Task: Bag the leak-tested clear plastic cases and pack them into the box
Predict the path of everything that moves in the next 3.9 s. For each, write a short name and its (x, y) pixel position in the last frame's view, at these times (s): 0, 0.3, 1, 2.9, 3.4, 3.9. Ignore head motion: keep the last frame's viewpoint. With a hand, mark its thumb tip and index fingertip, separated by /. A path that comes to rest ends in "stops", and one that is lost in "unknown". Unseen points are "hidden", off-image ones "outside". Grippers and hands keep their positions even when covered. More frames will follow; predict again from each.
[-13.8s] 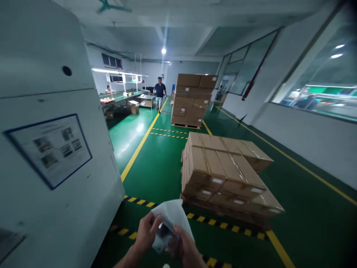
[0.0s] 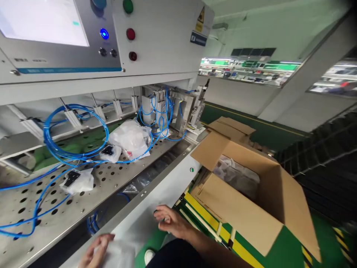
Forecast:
white translucent bag: hidden (144, 235) (167, 194) (93, 226) (93, 221) (90, 226)
right hand: (159, 228)/(156, 211) (160, 244)/(147, 218) (176, 170)/(178, 177) (163, 172)/(163, 169) unknown

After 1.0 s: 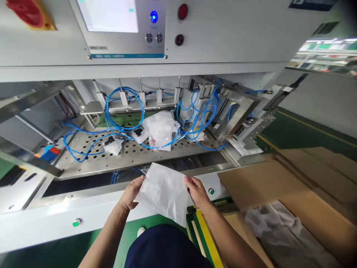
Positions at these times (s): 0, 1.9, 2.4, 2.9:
white translucent bag: (163, 193) (108, 178) (110, 176) (107, 177)
left hand: (145, 177)/(148, 182) (93, 187)/(101, 180) (100, 186)/(101, 179) (96, 190)/(99, 184)
right hand: (184, 177)/(184, 185) (175, 172)/(178, 170) unknown

